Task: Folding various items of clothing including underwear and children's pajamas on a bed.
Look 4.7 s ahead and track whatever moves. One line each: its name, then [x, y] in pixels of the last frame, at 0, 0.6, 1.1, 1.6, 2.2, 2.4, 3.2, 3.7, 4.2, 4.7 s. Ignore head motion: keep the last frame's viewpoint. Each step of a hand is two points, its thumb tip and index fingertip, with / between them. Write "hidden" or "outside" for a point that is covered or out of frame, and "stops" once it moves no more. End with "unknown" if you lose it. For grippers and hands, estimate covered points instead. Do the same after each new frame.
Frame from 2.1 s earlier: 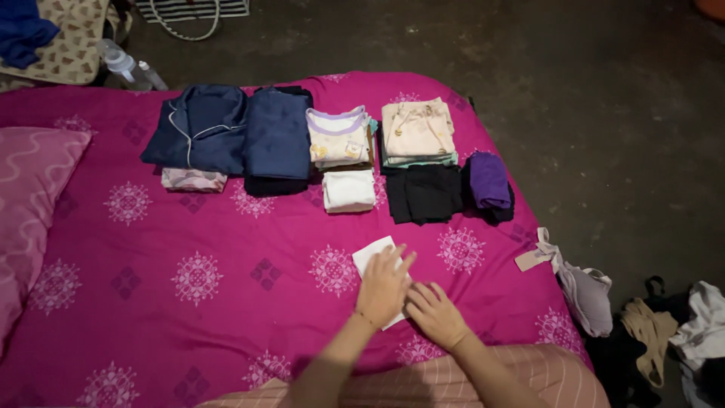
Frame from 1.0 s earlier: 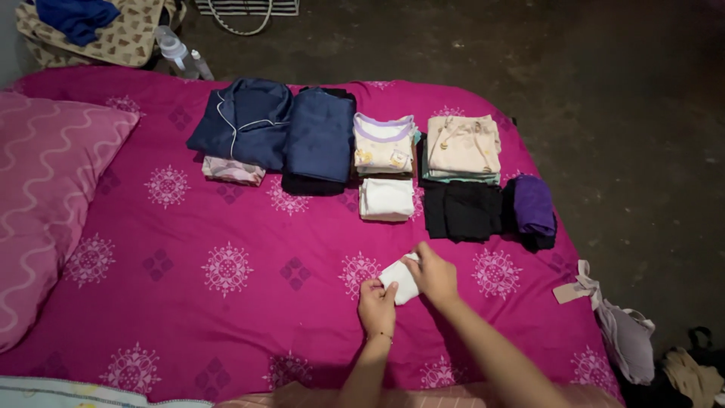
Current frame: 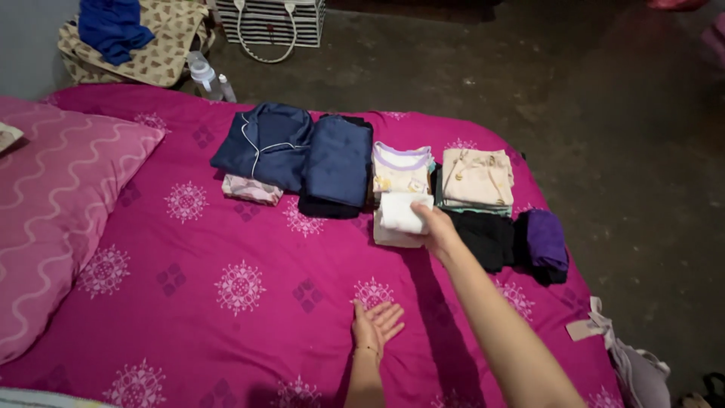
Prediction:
small white folded garment: [404, 213] [404, 221] [404, 222] [404, 221] [420, 218] stops
beige sports bra: outside outside outside outside outside outside [696, 366] [459, 293] [415, 326] [444, 333]
left hand: [351, 300]/[388, 301] [351, 299]/[390, 304] [351, 301]/[390, 308] [350, 299]/[388, 306] [386, 288]/[394, 297] [457, 291]/[449, 291] [567, 322]/[568, 326] [446, 264]/[442, 241] [393, 254]/[409, 257] [439, 259]/[442, 235]
right hand: [415, 206]/[412, 202] [408, 215]/[425, 209] [388, 237]/[388, 211] [383, 241]/[389, 210] [571, 305]/[579, 287] [647, 350]/[648, 342] outside [489, 337]/[483, 312] [477, 293]/[472, 281] [450, 322]/[461, 278]

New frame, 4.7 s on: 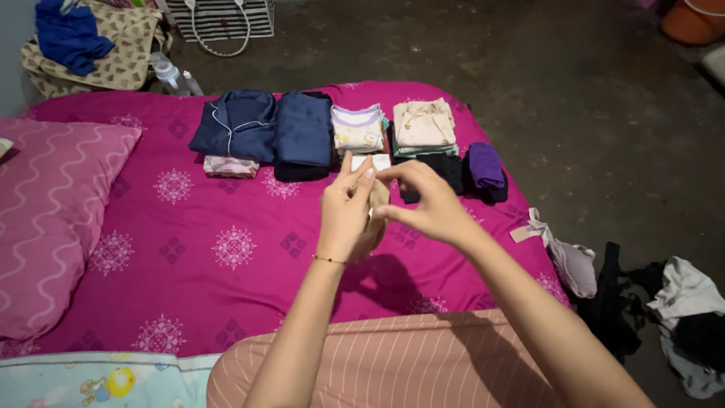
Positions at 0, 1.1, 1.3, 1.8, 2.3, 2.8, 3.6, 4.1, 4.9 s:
beige sports bra: [375, 218] [411, 206] [413, 202] [403, 215] [399, 188] [401, 275] [391, 253] [418, 263] [418, 234]
left hand: [370, 173]/[372, 159] [368, 203]/[361, 187] [355, 195]/[347, 181] [329, 190]/[322, 184] [322, 172]/[314, 161] [357, 319]/[353, 309] [372, 300]/[371, 282] [368, 246]/[369, 247] [422, 257]/[409, 233]
right hand: [378, 210]/[382, 176] [501, 156]/[503, 156] [512, 148]/[509, 146] [490, 179]/[492, 184] [488, 169]/[498, 157] [482, 291]/[478, 289] [432, 277]/[428, 265] [453, 229]/[451, 229] [433, 250]/[416, 242]

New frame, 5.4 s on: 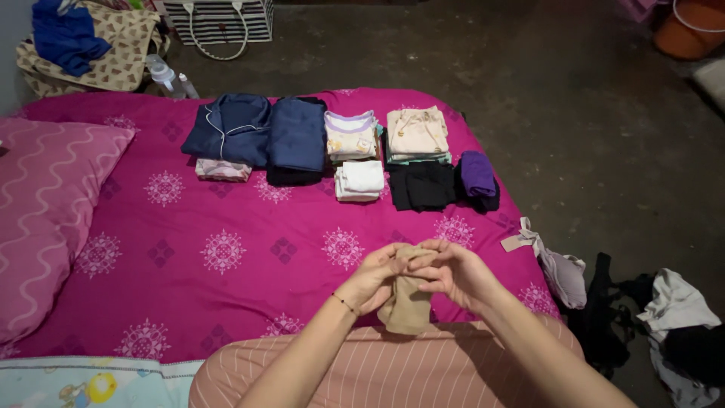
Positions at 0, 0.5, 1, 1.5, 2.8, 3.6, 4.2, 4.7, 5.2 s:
beige sports bra: [406, 292] [400, 240] [389, 226] [392, 213] [386, 259] [377, 229] [355, 212] [364, 173] [364, 174]
left hand: [408, 260]/[417, 248] [387, 214]/[395, 212] [384, 191]/[392, 188] [370, 217]/[376, 199] [371, 260]/[362, 262] [335, 220]/[358, 237] [350, 208]/[354, 206] [357, 168]/[344, 168] [353, 165]/[328, 168]
right hand: [440, 249]/[422, 245] [416, 235]/[418, 220] [398, 205]/[400, 193] [415, 214]/[417, 199] [398, 250]/[404, 254] [391, 218]/[387, 218] [372, 204]/[381, 199] [384, 168]/[387, 171] [382, 171]/[394, 170]

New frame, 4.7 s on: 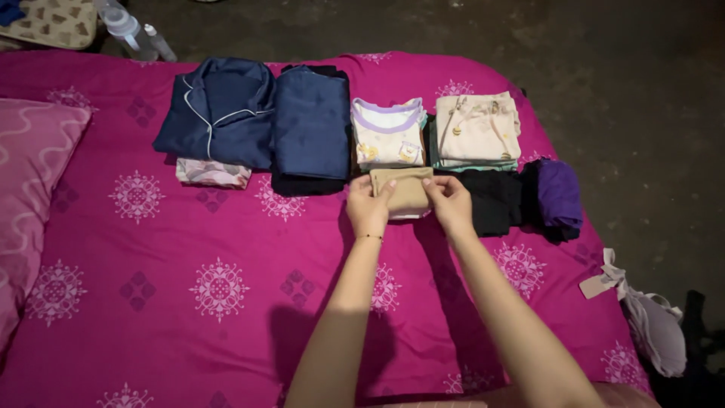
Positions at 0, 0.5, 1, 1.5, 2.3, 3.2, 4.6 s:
white patterned children's shorts: outside outside outside outside outside [412, 328] [540, 340]
left hand: [393, 182]/[374, 178] [387, 175]/[353, 176] [404, 205]/[374, 199] [570, 291]/[545, 268] [592, 299]/[578, 279] [362, 258]/[376, 253] outside
right hand: [427, 181]/[429, 183] [424, 184]/[438, 181] [476, 227]/[494, 212] [649, 299]/[647, 299] outside [450, 335]/[442, 309] [464, 262]/[443, 258]

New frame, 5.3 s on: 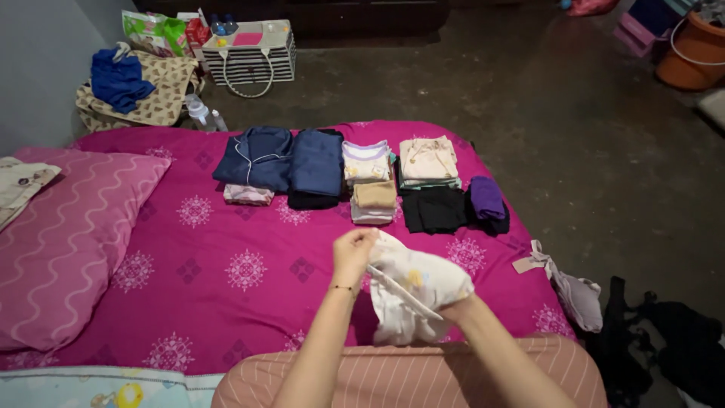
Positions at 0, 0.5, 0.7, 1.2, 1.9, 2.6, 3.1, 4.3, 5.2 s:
white patterned children's shorts: [413, 289] [429, 248] [461, 252] [390, 252] [437, 249] [421, 269] [341, 234] [413, 237] [393, 224]
left hand: [374, 233]/[377, 234] [402, 276]/[381, 268] [388, 287]/[386, 282] [370, 235]/[379, 225] [429, 280]/[446, 266] [410, 248]/[418, 242] [343, 211]/[356, 214] [340, 199]/[330, 205] [339, 186]/[323, 182]
right hand: [439, 253]/[412, 251] [456, 237]/[421, 220] [509, 225]/[465, 208] [484, 262]/[485, 250] [447, 239]/[430, 237] [424, 260]/[412, 256] [546, 229]/[525, 226] [475, 197]/[482, 195] [451, 167]/[462, 165]

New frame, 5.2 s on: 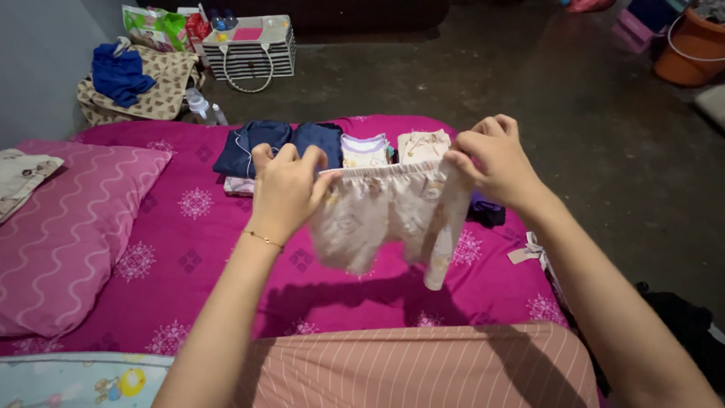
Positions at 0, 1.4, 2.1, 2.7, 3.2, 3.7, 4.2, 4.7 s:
white patterned children's shorts: [391, 215] [401, 240] [407, 231] [397, 244] [394, 290] [387, 292] [385, 294] [429, 183]
left hand: [339, 177]/[323, 173] [396, 186]/[392, 182] [407, 192]/[392, 159] [383, 210]/[375, 186] [384, 331]/[397, 308] [374, 286]/[363, 274] [373, 288]/[355, 286] [409, 178]/[394, 164]
right hand: [448, 160]/[458, 158] [430, 223]/[428, 214] [432, 198]/[427, 194] [418, 217]/[415, 205] [421, 336]/[415, 322] [390, 274]/[395, 257] [388, 282]/[404, 278] [451, 174]/[447, 174]

